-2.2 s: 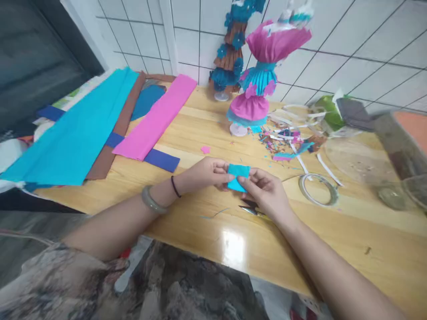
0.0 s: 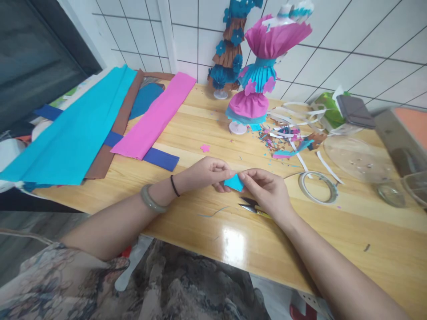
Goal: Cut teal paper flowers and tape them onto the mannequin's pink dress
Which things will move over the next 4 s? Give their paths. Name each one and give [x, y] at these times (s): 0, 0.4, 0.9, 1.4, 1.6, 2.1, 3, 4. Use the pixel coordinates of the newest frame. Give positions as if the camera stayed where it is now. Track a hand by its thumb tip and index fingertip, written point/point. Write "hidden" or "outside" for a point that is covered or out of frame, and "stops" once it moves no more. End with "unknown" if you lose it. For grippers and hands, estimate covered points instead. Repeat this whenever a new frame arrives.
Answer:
left hand: [240, 177]/[233, 181] [238, 176]/[232, 182] [239, 180]/[232, 183] [237, 179]/[230, 180] [237, 182]/[230, 180] [238, 173]/[229, 178] [234, 184]/[240, 164] [236, 189]/[242, 162]

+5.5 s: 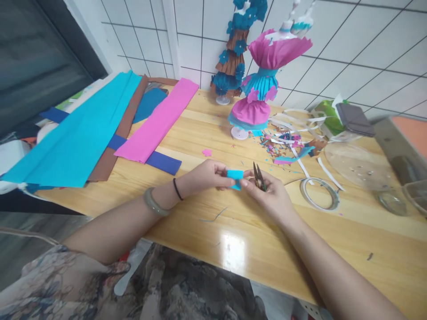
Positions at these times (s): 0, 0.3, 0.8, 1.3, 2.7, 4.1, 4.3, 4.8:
small teal crepe paper piece: [235, 179] [236, 186] [234, 175] [235, 181] [230, 167] [236, 175] stops
thread snips with black blades: [260, 180] [261, 179] [260, 179] [257, 179] [248, 177] [244, 184] stops
left hand: [237, 185]/[232, 185] [238, 191]/[234, 191] [242, 182]/[238, 181] [242, 183]/[238, 189] [237, 174]/[237, 173] [241, 186]/[236, 173] [241, 188]/[236, 174] [239, 183]/[237, 176]
right hand: [240, 181]/[241, 179] [242, 179]/[244, 185] [242, 179]/[243, 186] [242, 180]/[245, 189] [250, 178]/[239, 182] [244, 180]/[243, 194] stops

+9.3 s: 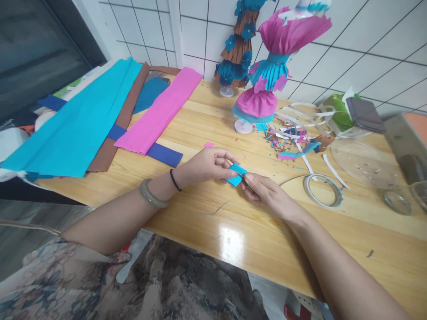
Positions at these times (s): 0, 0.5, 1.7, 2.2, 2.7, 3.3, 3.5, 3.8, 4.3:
left hand: [237, 176]/[239, 166] [238, 176]/[238, 167] [238, 177]/[241, 164] [240, 182]/[243, 168] [240, 181]/[243, 167] [238, 173]/[242, 158] stops

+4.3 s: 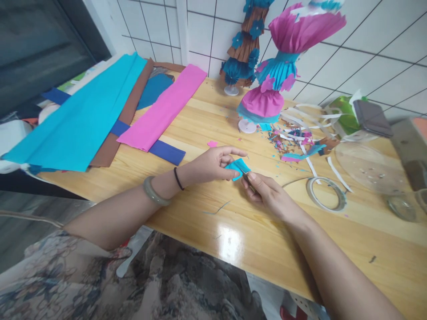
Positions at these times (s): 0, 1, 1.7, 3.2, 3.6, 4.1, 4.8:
small teal crepe paper piece: [238, 169] [240, 175] [241, 178] [243, 180] stops
left hand: [240, 177]/[247, 157] [241, 178]/[247, 163] [243, 180]/[247, 162] [243, 177]/[246, 164] [247, 180]/[248, 167] stops

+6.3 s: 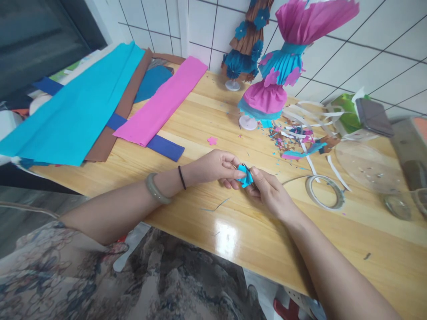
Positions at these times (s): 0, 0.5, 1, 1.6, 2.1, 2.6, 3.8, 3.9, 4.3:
left hand: [249, 178]/[243, 175] [249, 178]/[242, 175] [250, 179]/[242, 177] [248, 179]/[240, 178] [250, 180]/[240, 178] [249, 180]/[240, 178] [249, 174]/[241, 177] [248, 171]/[241, 177] [244, 170]/[240, 176]

